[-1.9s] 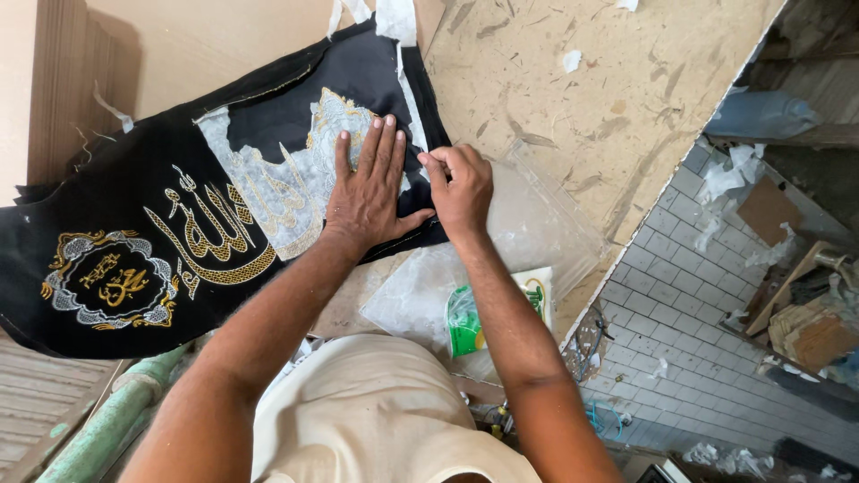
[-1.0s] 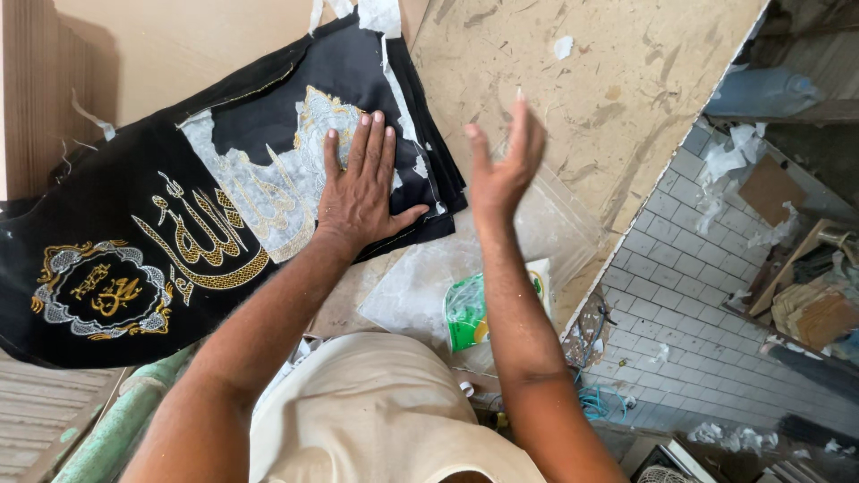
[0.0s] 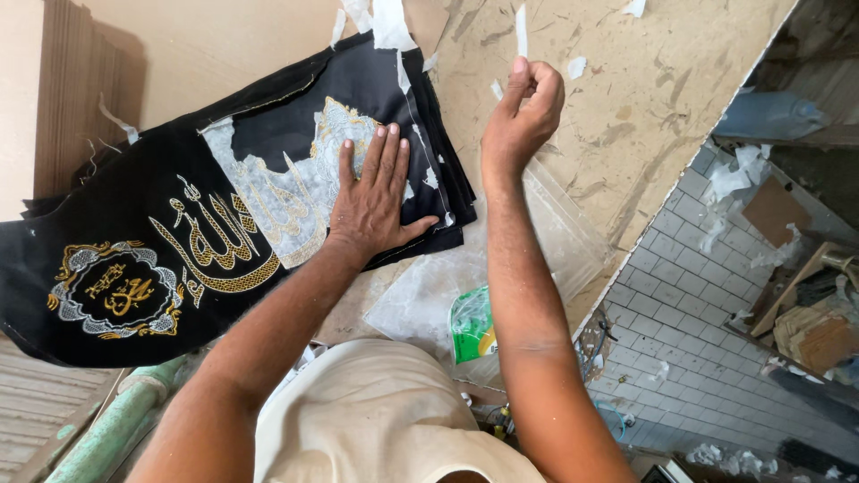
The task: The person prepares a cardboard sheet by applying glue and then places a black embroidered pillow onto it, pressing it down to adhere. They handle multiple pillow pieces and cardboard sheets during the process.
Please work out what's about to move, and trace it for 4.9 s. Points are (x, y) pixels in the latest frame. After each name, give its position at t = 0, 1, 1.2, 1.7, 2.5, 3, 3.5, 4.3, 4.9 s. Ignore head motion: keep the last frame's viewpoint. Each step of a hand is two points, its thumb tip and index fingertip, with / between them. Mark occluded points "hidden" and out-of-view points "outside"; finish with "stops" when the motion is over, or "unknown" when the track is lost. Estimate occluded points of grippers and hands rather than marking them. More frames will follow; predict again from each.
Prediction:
stack of black embroidered fabric pieces: (239, 221) (240, 220) (239, 218) (237, 221) (238, 224) (240, 226) (240, 225) (240, 219) (218, 207)
long white paper strip: (521, 31) (468, 59) stops
left hand: (435, 223)/(399, 142) (433, 222)/(390, 142) (435, 224)/(390, 141) (435, 222)/(391, 140) (439, 232)/(392, 140) (439, 236)/(392, 139) (437, 239)/(391, 139) (437, 237)/(393, 136) (273, 202)/(177, 144)
right hand: (501, 66)/(509, 67) (407, 138)/(424, 122) (411, 134)/(424, 131) (434, 169)/(466, 134) (443, 222)/(453, 221) (466, 228)/(473, 224) (445, 221)/(455, 224) (573, 224)/(577, 222) (285, 193)/(306, 160)

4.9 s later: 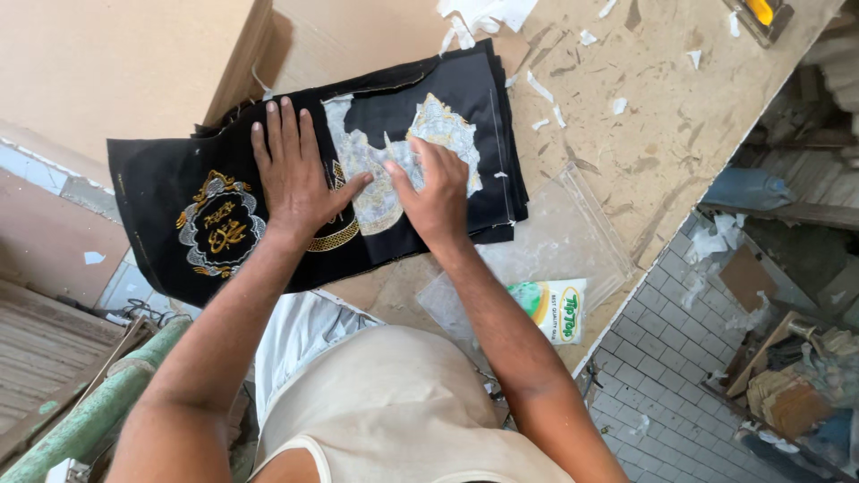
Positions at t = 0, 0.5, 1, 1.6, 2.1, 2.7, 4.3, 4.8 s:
stack of black embroidered fabric pieces: (322, 174) (317, 169) (322, 169) (319, 169) (319, 167) (320, 183) (263, 243) outside
left hand: (368, 177)/(303, 115) (357, 185)/(290, 111) (366, 186)/(296, 112) (360, 190)/(321, 117) (366, 190)/(324, 118) (346, 174)/(316, 127) (225, 245)/(202, 179) unknown
right hand: (392, 166)/(415, 141) (329, 117)/(346, 124) (407, 90)/(409, 102) (335, 144)/(348, 125) (375, 132)/(390, 116) (505, 209)/(509, 210) (378, 273)/(380, 267) (282, 223)/(299, 223)

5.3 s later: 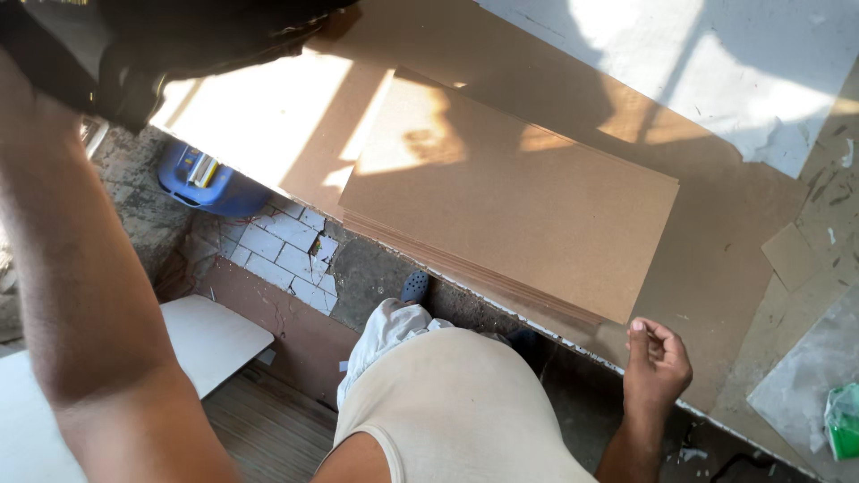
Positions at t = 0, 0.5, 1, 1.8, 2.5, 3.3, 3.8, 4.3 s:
stack of black embroidered fabric pieces: (174, 40) (235, 76) hidden hidden hidden hidden hidden hidden
stack of cardboard sheets: (510, 195) (503, 196) (477, 198) (604, 273) (648, 274) outside stops
green and white glue pouch: (843, 423) (843, 423) (843, 423) (843, 423) (843, 423) (843, 423) outside (857, 419)
left hand: outside (324, 144)/(325, 140) (383, 180)/(385, 172) (479, 235)/(475, 221) (435, 275)/(469, 243) unknown
right hand: (638, 323)/(643, 322) (632, 265)/(636, 262) (637, 280)/(627, 279) (784, 344)/(753, 326) outside/(783, 268) outside/(855, 398) outside outside

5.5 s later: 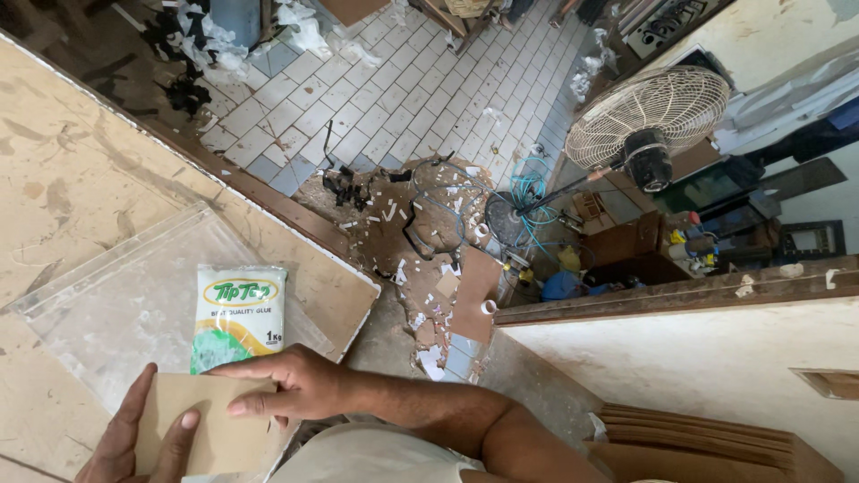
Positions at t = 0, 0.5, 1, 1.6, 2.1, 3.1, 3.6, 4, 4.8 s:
small cardboard scraper: (208, 423) (277, 379) (303, 274) (284, 175) (209, 289) (255, 281) (282, 314) (267, 296) (252, 271)
green and white glue pouch: (239, 322) (239, 322) (239, 322) (239, 322) (239, 322) (239, 322) (228, 326) (222, 331) (193, 286)
left hand: (189, 420)/(141, 374) (221, 434)/(183, 367) (234, 390)/(177, 346) (43, 443)/outside unknown
right hand: (242, 406)/(220, 371) (293, 363)/(267, 339) (296, 337)/(278, 282) (174, 360)/(166, 309) (150, 431)/(112, 305) (241, 325)/(226, 301) (273, 320)/(269, 311) (255, 302)/(253, 295) (244, 275)/(246, 269)

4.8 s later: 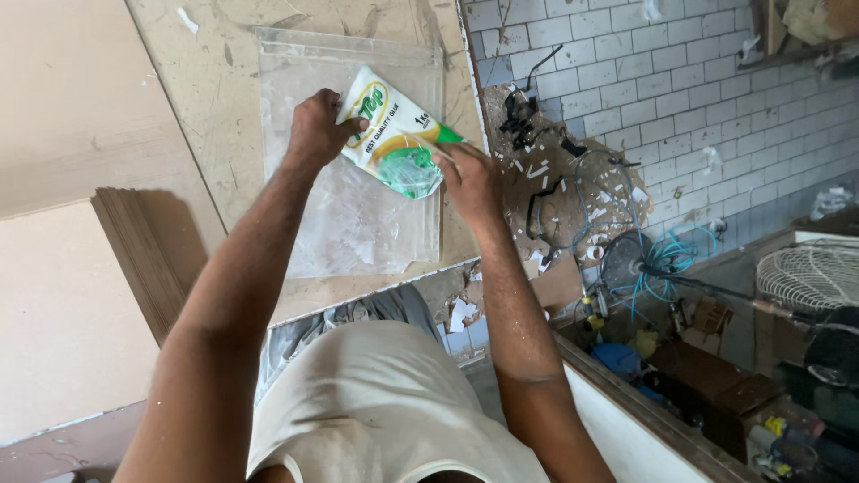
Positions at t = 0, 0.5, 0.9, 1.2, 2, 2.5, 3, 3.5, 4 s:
small cardboard scraper: (429, 148) (359, 147) (372, 145) (397, 178) (525, 257) (418, 218) (352, 153) (355, 158) (360, 175)
green and white glue pouch: (396, 134) (347, 121) (339, 118) (344, 129) (351, 138) (351, 138) (339, 125) (340, 127) (347, 135)
left hand: (375, 120)/(343, 91) (362, 130)/(343, 34) (362, 135)/(345, 45) (359, 140)/(341, 94) (541, 248)/(555, 197) (376, 114)/(365, 68) (378, 136)/(380, 84) stops
right hand: (436, 155)/(438, 149) (383, 161)/(370, 151) (390, 162)/(379, 153) (414, 188)/(411, 180) (522, 256)/(522, 251) (441, 235)/(426, 212) (376, 156)/(357, 142) (372, 167)/(363, 158) (377, 184)/(365, 172)

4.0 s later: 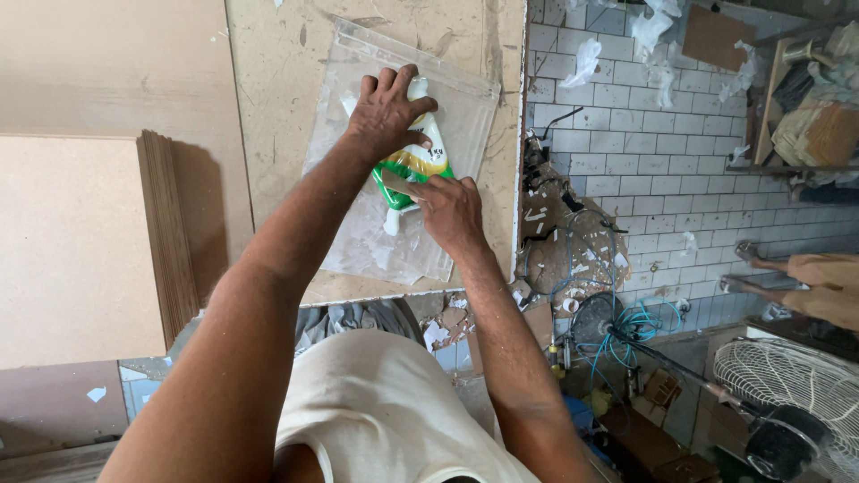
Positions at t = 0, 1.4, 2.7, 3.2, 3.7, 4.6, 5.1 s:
small cardboard scraper: (405, 185) (391, 303) (428, 382) (401, 315) (371, 263) outside outside
green and white glue pouch: (407, 145) (401, 172) stops
left hand: (432, 150)/(440, 104) (341, 316)/(355, 292) (158, 383)/(162, 363) (66, 333)/(64, 364) (7, 357)/outside outside outside
right hand: (419, 198)/(411, 184) (376, 317)/(383, 291) (418, 404)/(427, 377) (410, 339)/(411, 319) (388, 282)/(375, 258) outside outside

